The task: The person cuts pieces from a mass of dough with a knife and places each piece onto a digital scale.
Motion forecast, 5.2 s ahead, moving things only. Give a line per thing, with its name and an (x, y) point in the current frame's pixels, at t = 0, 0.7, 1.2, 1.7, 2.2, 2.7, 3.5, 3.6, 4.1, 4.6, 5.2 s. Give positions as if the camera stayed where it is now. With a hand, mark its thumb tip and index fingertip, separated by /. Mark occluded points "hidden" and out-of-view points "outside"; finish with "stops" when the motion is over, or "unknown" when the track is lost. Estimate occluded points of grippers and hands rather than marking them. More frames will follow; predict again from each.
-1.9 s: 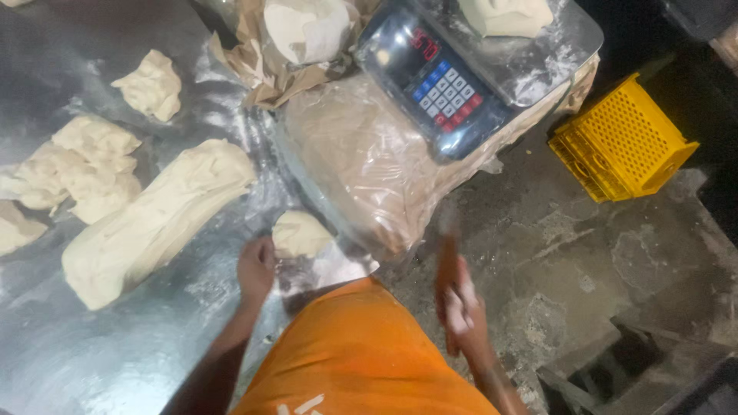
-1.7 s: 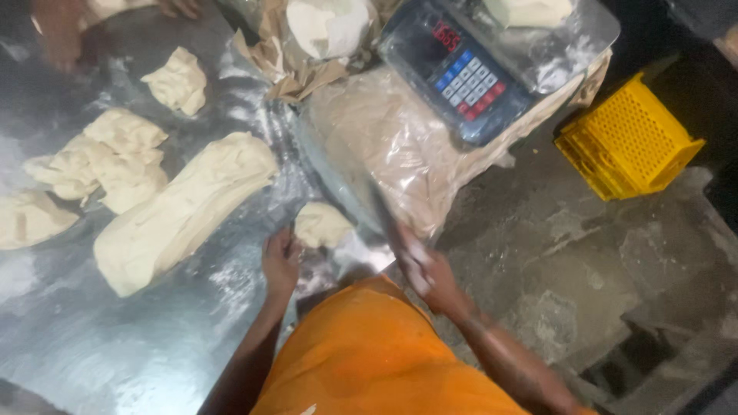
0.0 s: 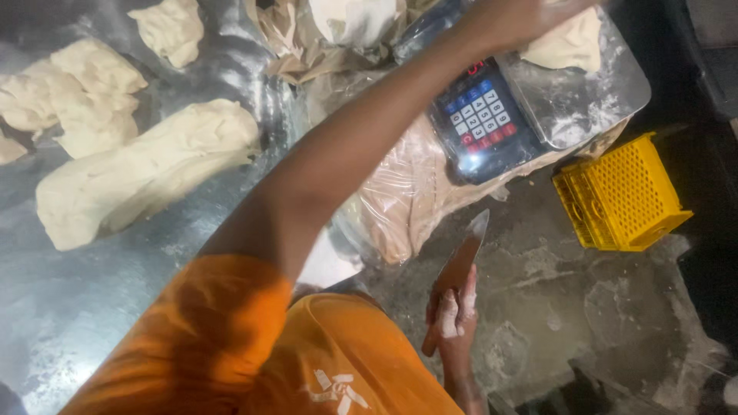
kitchen knife with wooden handle: (457, 274) (296, 240) (345, 251) (525, 273) (488, 249) (321, 221) (104, 209) (262, 225) (419, 229) (501, 272) (250, 127)
long log of dough: (144, 173) (144, 173) (144, 173) (144, 173) (144, 173) (144, 173) (144, 173) (144, 173) (144, 173) (144, 173) (178, 137)
lump of dough: (565, 44) hidden hidden outside hidden hidden hidden hidden (39, 48) stops
small piece of dough: (300, 210) (300, 210) (300, 210) (300, 210) (300, 210) (310, 218) (144, 234) (158, 247) (330, 120) outside outside
left hand: (560, 29)/(542, 20) (274, 218)/(270, 209) (274, 188)/(266, 178) outside (252, 37)/outside (310, 229)/(303, 204) (143, 236)/(116, 231) (157, 250)/(132, 247) (332, 127)/(300, 55) outside (151, 176)/(96, 160)
right hand: (453, 299)/(478, 270) (314, 267)/(311, 228) (354, 283)/(356, 250) (499, 298)/(531, 277) (477, 268)/(498, 238) (337, 258)/(338, 222) (136, 220)/(116, 202) (255, 217)/(270, 223) (427, 264)/(435, 228) (490, 294)/(517, 269) (274, 176)/(275, 143)

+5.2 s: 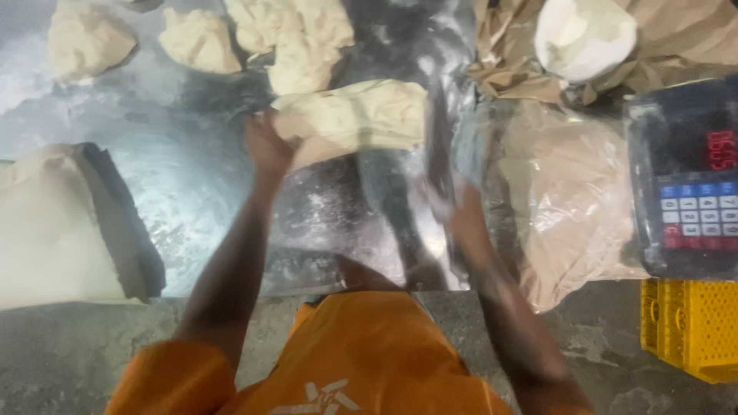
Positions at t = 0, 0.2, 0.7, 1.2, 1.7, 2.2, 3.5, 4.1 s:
kitchen knife with wooden handle: (438, 156) (399, 54) (386, 137) (405, 177) (277, 162) (476, 271) (340, 197) (464, 268)
long log of dough: (352, 121) (344, 119) (359, 186) (360, 174) (396, 163) stops
left hand: (304, 139)/(270, 107) (317, 215)/(309, 190) (324, 189)/(314, 161) (285, 207)/(259, 187) (290, 194)/(287, 190) (387, 172)/(384, 160) (307, 177)/(302, 166) (280, 177)/(274, 172)
right hand: (440, 212)/(450, 178) (383, 101)/(415, 87) (392, 173)/(411, 137) (404, 200)/(415, 162) (303, 195)/(283, 162) (475, 319)/(489, 284) (352, 224)/(350, 190) (470, 303)/(477, 267)

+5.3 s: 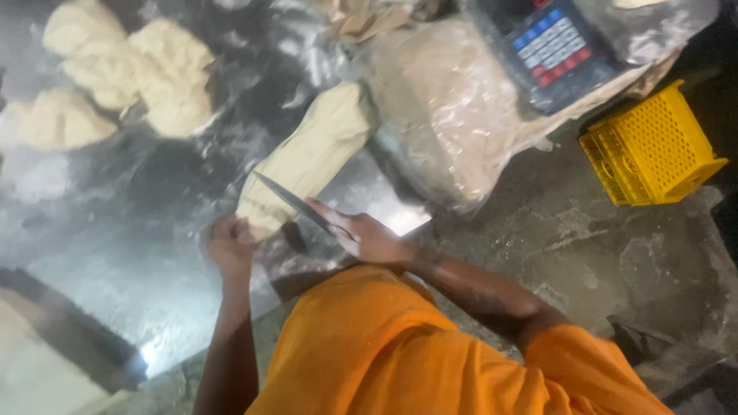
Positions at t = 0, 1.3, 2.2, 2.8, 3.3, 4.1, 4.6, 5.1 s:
kitchen knife with wooden handle: (302, 207) (557, 221) (283, 218) (549, 199) (608, 232) (430, 162) (450, 187) (374, 184)
small piece of dough: (638, 3) (638, 3) (638, 3) (638, 3) outside (219, 243) (193, 232) hidden
left hand: (242, 229)/(236, 222) outside (250, 221)/(244, 219) (607, 63)/(609, 17) outside (260, 234)/(215, 213) (202, 220)/(167, 216) unknown
right hand: (342, 238)/(324, 205) (551, 245)/(571, 218) (315, 235)/(282, 201) (539, 227)/(565, 199) (602, 249)/(627, 234) (436, 204)/(442, 158) (454, 224)/(462, 184) (396, 212)/(391, 178)

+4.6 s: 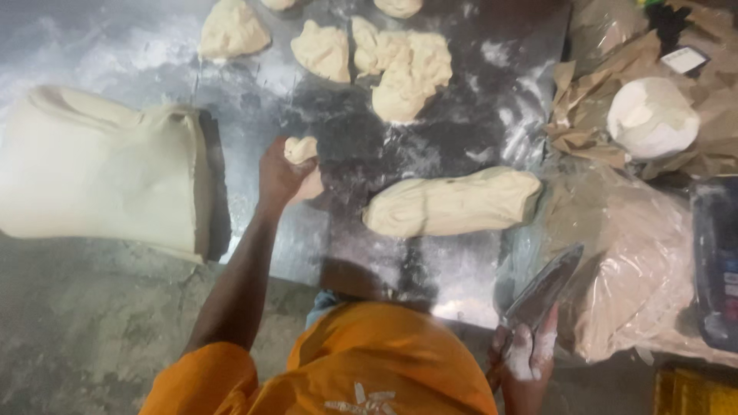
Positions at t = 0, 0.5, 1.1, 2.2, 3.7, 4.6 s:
kitchen knife with wooden handle: (540, 297) (471, 242) (396, 158) (563, 398) (726, 337) outside
right hand: (521, 330)/(551, 303) (473, 279)/(489, 248) (409, 189)/(406, 170) outside/(583, 409) (682, 366)/(680, 355) outside

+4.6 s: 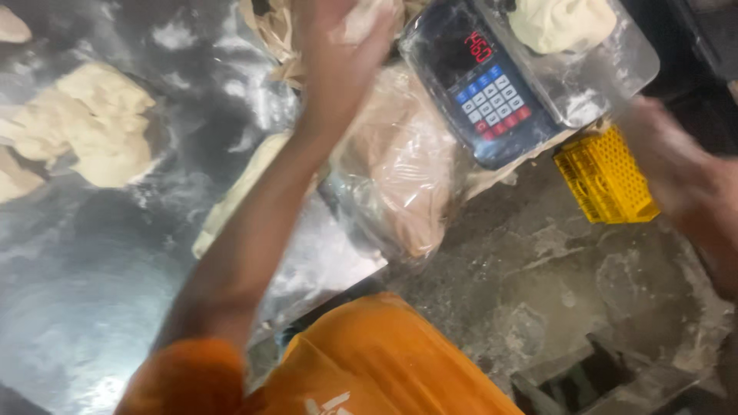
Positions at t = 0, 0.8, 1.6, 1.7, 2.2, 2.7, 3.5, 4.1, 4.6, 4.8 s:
kitchen knife with wooden handle: (623, 110) (504, 271) (526, 254) (520, 249) (355, 221) (358, 247) (267, 222) (345, 273) (458, 269) (483, 273)
wrinkled ball of dough: (562, 23) (562, 23) outside (344, 99) (188, 323) outside hidden hidden hidden hidden
smooth chunk of dough: hidden hidden hidden hidden hidden hidden (243, 235) (238, 270) (572, 36) (573, 34)
left hand: (384, 21)/outside (360, 212)/(361, 193) outside (303, 62)/(304, 34) (221, 319)/(158, 323) outside (253, 242)/(229, 217) (236, 273)/(205, 257) (598, 16)/(572, 14) (598, 30)/(571, 18)
right hand: (636, 162)/(616, 134) (492, 313)/(522, 275) (521, 266)/(538, 229) (506, 260)/(521, 220) (372, 263)/(368, 210) (380, 287)/(376, 248) (297, 235)/(266, 212) (374, 296)/(357, 267) (461, 300)/(474, 268) (480, 301)/(498, 273)

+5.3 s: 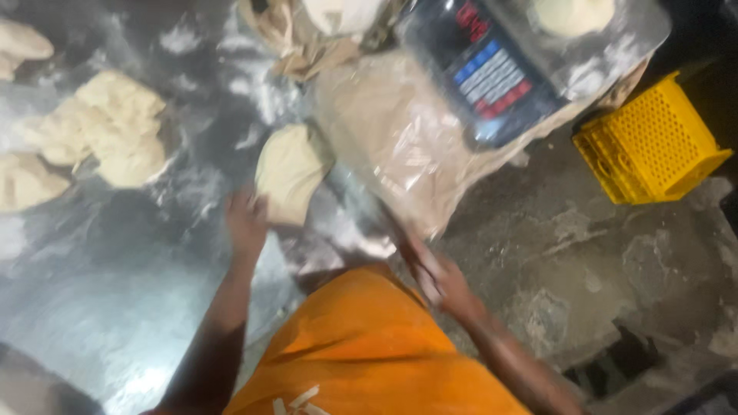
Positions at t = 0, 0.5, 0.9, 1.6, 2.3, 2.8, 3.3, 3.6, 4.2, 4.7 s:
kitchen knife with wooden handle: (398, 234) (268, 204) (411, 226) (525, 273) (242, 182) (418, 226) (516, 248) (436, 227) (270, 207) (498, 231)
left hand: (264, 202)/(254, 196) (241, 200)/(237, 197) (277, 163)/(273, 149) (346, 96)/(339, 63) (249, 198)/(248, 191) (286, 160)/(282, 154) unknown
right hand: (419, 268)/(412, 235) (270, 213)/(269, 207) (418, 263)/(412, 242) (514, 292)/(541, 265) (261, 204)/(241, 175) (422, 257)/(422, 226) (505, 270)/(535, 246) (437, 262)/(445, 229) (298, 233)/(284, 195) (492, 263)/(510, 233)

